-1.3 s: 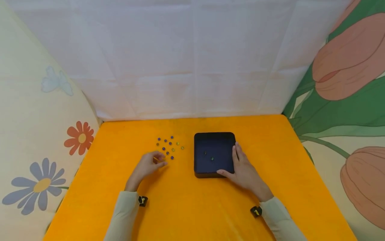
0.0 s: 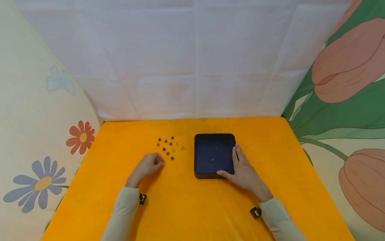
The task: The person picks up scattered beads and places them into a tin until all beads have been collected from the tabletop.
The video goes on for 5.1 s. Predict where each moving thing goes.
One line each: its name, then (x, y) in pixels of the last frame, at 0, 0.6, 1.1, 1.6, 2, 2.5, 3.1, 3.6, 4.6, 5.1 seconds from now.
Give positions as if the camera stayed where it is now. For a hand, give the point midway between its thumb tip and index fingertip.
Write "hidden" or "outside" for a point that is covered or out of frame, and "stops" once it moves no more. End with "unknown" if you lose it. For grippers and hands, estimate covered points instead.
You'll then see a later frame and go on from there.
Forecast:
clear green glass bead: (164, 163) (164, 163) (163, 163) (163, 163) (164, 162) (166, 161) (173, 153) (182, 149) (203, 140) (208, 139)
left hand: (157, 164) (157, 164) (157, 164) (157, 164) (159, 163) (159, 160) (167, 155) (177, 149) (197, 142) (202, 141)

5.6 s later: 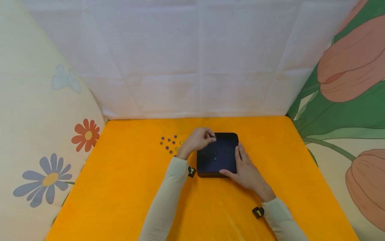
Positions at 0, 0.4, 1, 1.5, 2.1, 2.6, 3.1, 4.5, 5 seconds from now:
clear green glass bead: (215, 137) (217, 137) (221, 135) (223, 136) (226, 137) hidden hidden (218, 164) hidden
left hand: (209, 139) (211, 138) (215, 137) (217, 138) (220, 138) (220, 138) (223, 136) (203, 137) (189, 142)

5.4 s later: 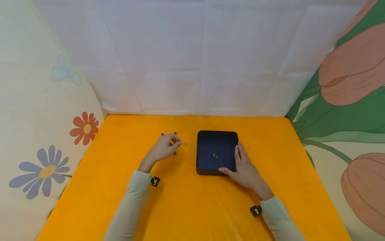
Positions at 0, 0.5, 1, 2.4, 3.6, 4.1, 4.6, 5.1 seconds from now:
dark blue glass bead: (174, 153) (174, 153) (174, 153) (175, 153) (175, 152) (179, 152) (183, 149) (192, 141)
left hand: (176, 144) (170, 149) (168, 152) (169, 154) (170, 154) (173, 154) (177, 151) (186, 143)

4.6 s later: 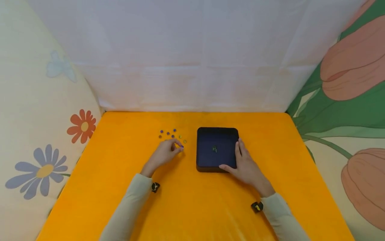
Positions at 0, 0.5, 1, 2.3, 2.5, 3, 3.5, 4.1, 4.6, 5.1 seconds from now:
dark blue glass bead: (182, 147) (191, 139) (201, 133) (216, 129) (218, 128) (221, 129) (223, 129) (225, 130) (225, 130) (222, 137)
left hand: (177, 148) (185, 140) (195, 134) (210, 130) (212, 130) (215, 131) (217, 131) (219, 132) stops

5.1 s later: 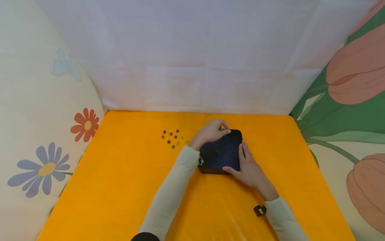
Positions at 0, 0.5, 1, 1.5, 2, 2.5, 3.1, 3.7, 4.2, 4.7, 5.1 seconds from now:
dark blue glass bead: (225, 139) (222, 147) stops
left hand: (223, 131) (213, 132) (200, 131) (187, 132) (172, 139) (167, 145) (165, 146) (164, 148) (164, 148) (166, 148) (168, 147)

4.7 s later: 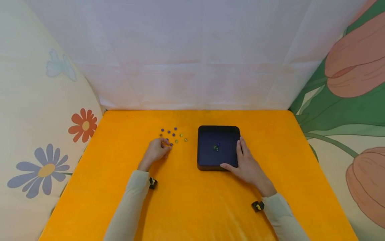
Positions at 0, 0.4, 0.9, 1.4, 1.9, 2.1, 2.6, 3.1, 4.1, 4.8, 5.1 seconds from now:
blue glass bead: (171, 145) (172, 143) (172, 144) (172, 144) (175, 140) (177, 139) (183, 133) (194, 127) (208, 124) (218, 120) (221, 121)
left hand: (164, 147) (166, 145) (166, 145) (166, 145) (169, 141) (171, 140) (178, 134) (187, 128) (203, 125) (213, 121) (215, 122)

